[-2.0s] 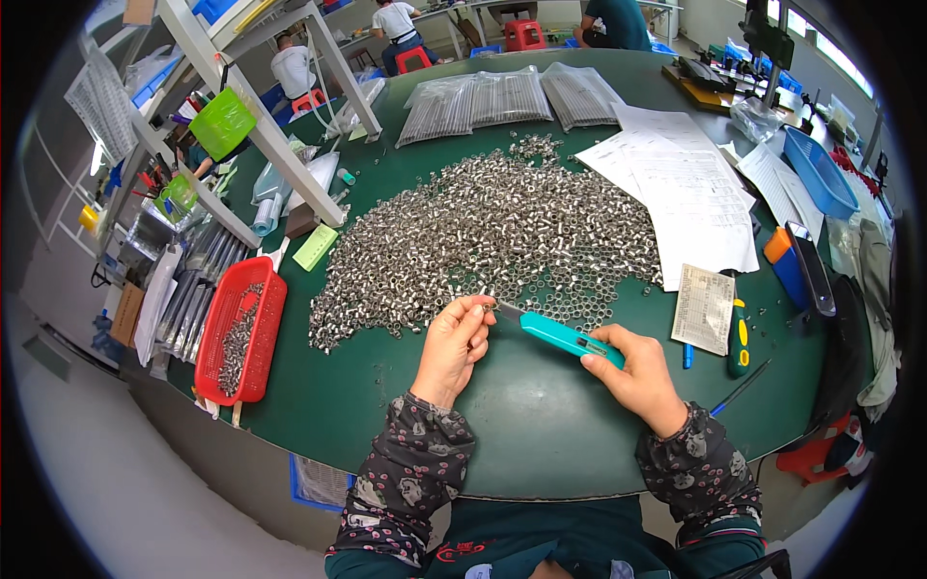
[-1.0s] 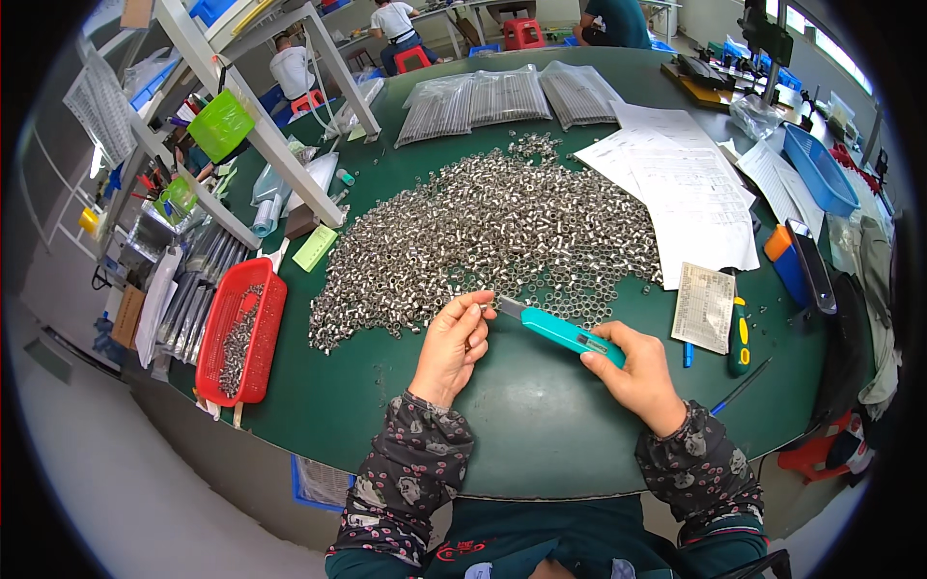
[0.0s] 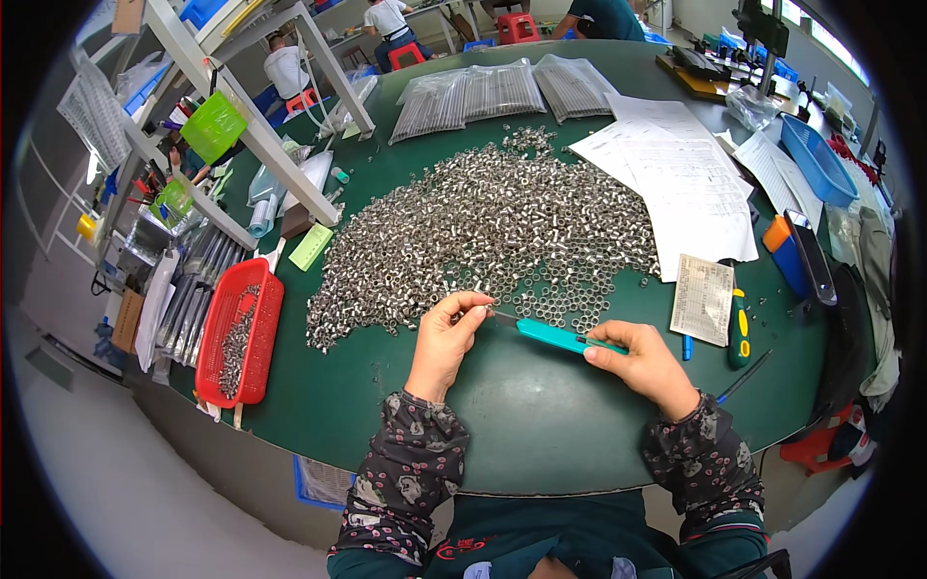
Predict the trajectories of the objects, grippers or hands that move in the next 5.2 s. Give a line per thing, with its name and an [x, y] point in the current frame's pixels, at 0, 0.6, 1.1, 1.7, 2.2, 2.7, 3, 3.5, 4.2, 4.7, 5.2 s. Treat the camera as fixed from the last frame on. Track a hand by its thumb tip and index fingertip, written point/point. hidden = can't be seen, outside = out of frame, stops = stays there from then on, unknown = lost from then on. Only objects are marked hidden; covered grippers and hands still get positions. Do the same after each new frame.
teal utility knife: [561, 337] [561, 339] [565, 327] [558, 336] [599, 267] [604, 260] [592, 272] [551, 339] stops
small metal ring: hidden hidden hidden hidden hidden hidden [555, 320] [480, 308] [482, 321] stops
left hand: [483, 310]/[488, 300] [487, 314]/[493, 303] [479, 307]/[483, 299] [486, 309]/[488, 301] [478, 308]/[484, 301] [575, 346]/[557, 336] [547, 324]/[541, 325] [468, 309]/[480, 304] [471, 309]/[481, 314] stops
right hand: [588, 356]/[591, 347] [587, 357]/[590, 349] [586, 351]/[595, 335] [582, 358]/[586, 349] [618, 308]/[617, 303] [622, 298]/[617, 297] [610, 308]/[608, 301] [577, 359]/[579, 345] [577, 362]/[580, 345] [580, 361]/[584, 341] [582, 362]/[588, 339]

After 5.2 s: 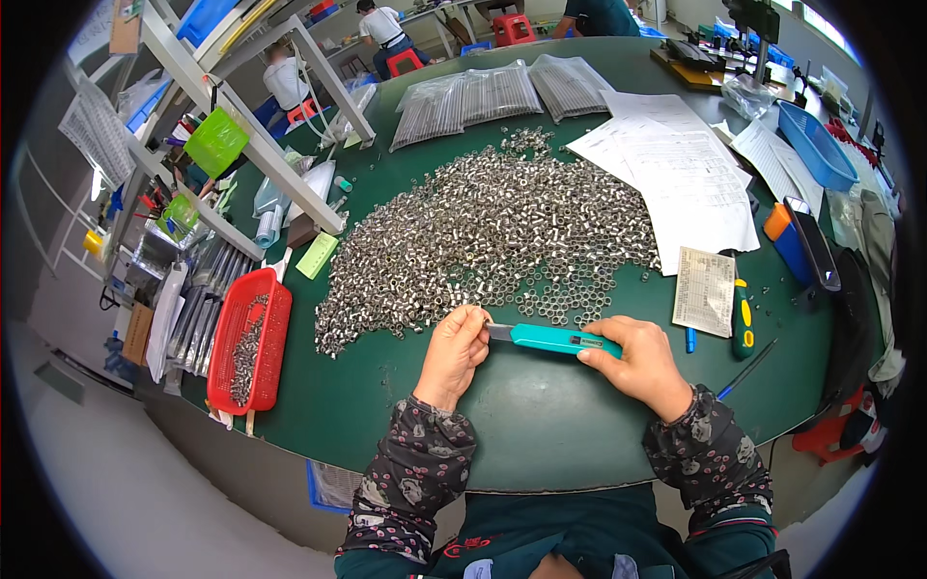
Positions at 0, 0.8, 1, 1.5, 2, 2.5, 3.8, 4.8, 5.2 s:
small metal ring: [487, 323] [485, 335] [485, 344] [497, 358] [501, 338] [482, 313] [485, 322] [480, 306] [484, 312]
left hand: [475, 309]/[486, 321] [481, 315]/[480, 337] [486, 324]/[478, 346] [504, 340]/[487, 359] [494, 324]/[493, 340] [474, 313]/[478, 305] [475, 318]/[484, 311] [471, 308]/[481, 298] [477, 314]/[477, 306]
right hand: [585, 358]/[591, 335] [587, 360]/[590, 338] [590, 360]/[593, 336] [607, 357]/[608, 329] [610, 350]/[612, 325] [584, 356]/[588, 338] [589, 349]/[598, 325] [586, 354]/[595, 334] [583, 357]/[591, 341]

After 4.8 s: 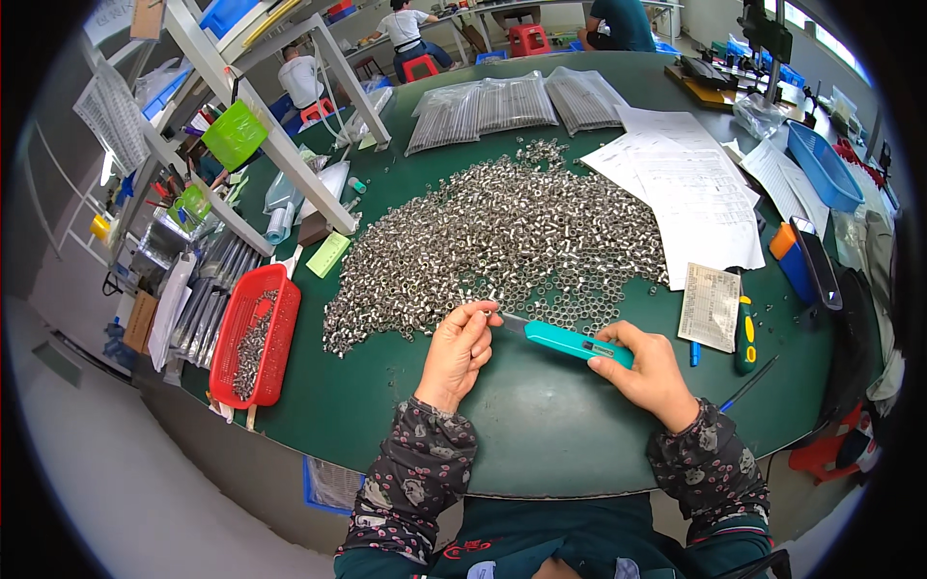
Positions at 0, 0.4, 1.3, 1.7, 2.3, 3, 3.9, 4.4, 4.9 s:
teal utility knife: [568, 342] [564, 346] [562, 349] [571, 332] [563, 346] [564, 345] [599, 292] [568, 333] [561, 348]
small metal ring: hidden hidden hidden hidden hidden hidden [569, 329] [488, 315] [495, 322]
left hand: [482, 314]/[492, 305] [488, 320]/[489, 313] [488, 321]/[495, 320] [480, 316]/[489, 310] [490, 322]/[493, 310] [486, 323]/[494, 315] [566, 332]/[563, 323] [480, 313]/[490, 312] [484, 314]/[495, 315]
right hand: [593, 363]/[603, 344] [590, 366]/[598, 351] [589, 370]/[597, 351] [595, 358]/[608, 335] [592, 367]/[600, 351] [593, 366]/[604, 344] [616, 326]/[626, 309] [593, 355]/[602, 338] [587, 368]/[594, 354]

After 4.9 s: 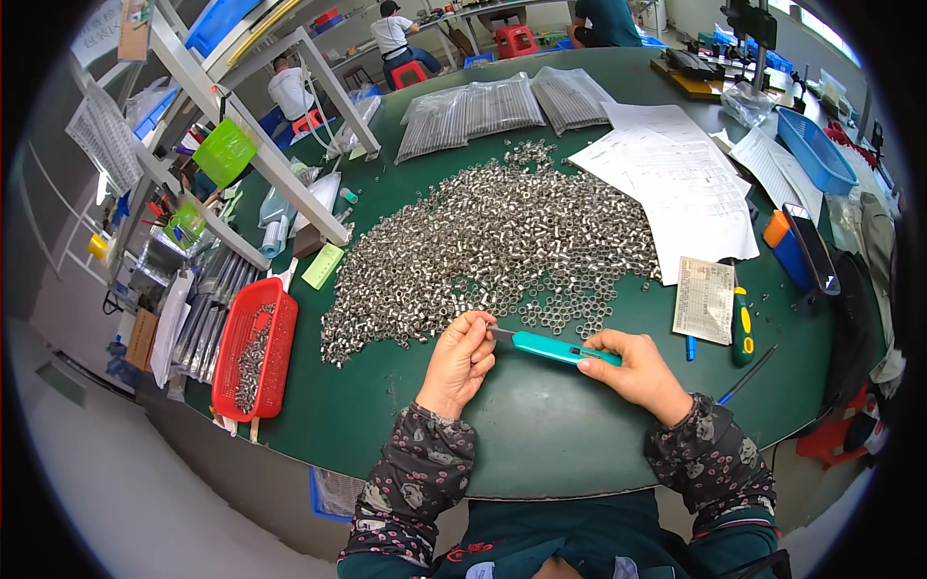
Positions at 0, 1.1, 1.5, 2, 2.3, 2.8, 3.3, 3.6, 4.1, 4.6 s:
left hand: [476, 319]/[487, 319] [468, 315]/[478, 335] [464, 314]/[480, 326] [472, 320]/[485, 314] [474, 321]/[485, 316] [483, 325]/[493, 322] [479, 324]/[492, 326] [478, 322]/[491, 326] [475, 320]/[490, 329] [474, 318]/[488, 336]
right hand: [581, 368]/[588, 353] [592, 356]/[603, 334] [588, 367]/[597, 345] [585, 368]/[595, 350] [586, 368]/[594, 352] [584, 370]/[588, 368] [582, 370]/[589, 362] [583, 370]/[591, 355] [584, 366]/[593, 348] [585, 369]/[595, 346]

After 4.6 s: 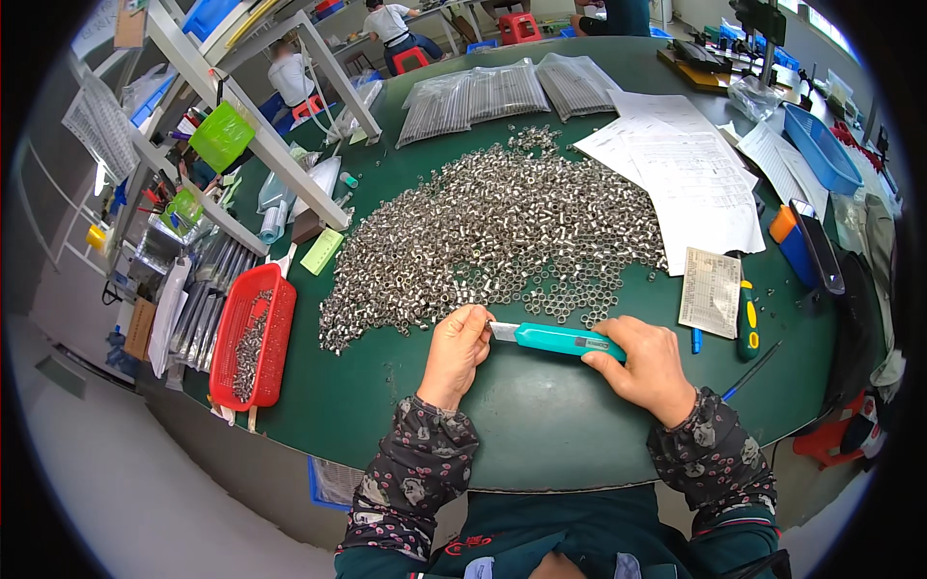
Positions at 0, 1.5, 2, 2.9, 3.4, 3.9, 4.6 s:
teal utility knife: [559, 340] [565, 330] [561, 336] [567, 325] [562, 331] [561, 339] [575, 320]
small metal ring: [490, 324] [481, 306] [486, 307] [482, 310] [486, 309] [492, 315] [471, 316]
left hand: [477, 305]/[491, 323] [470, 306]/[477, 303] [475, 306]/[490, 299] [470, 305]/[490, 308] [476, 308]/[486, 299] [486, 315]/[492, 309] [456, 302]/[477, 307]
right hand: [590, 359]/[600, 336] [590, 356]/[599, 334] [588, 360]/[593, 341] [595, 350]/[604, 326] [589, 356]/[596, 331] [588, 363]/[594, 341] [607, 346]/[616, 320]

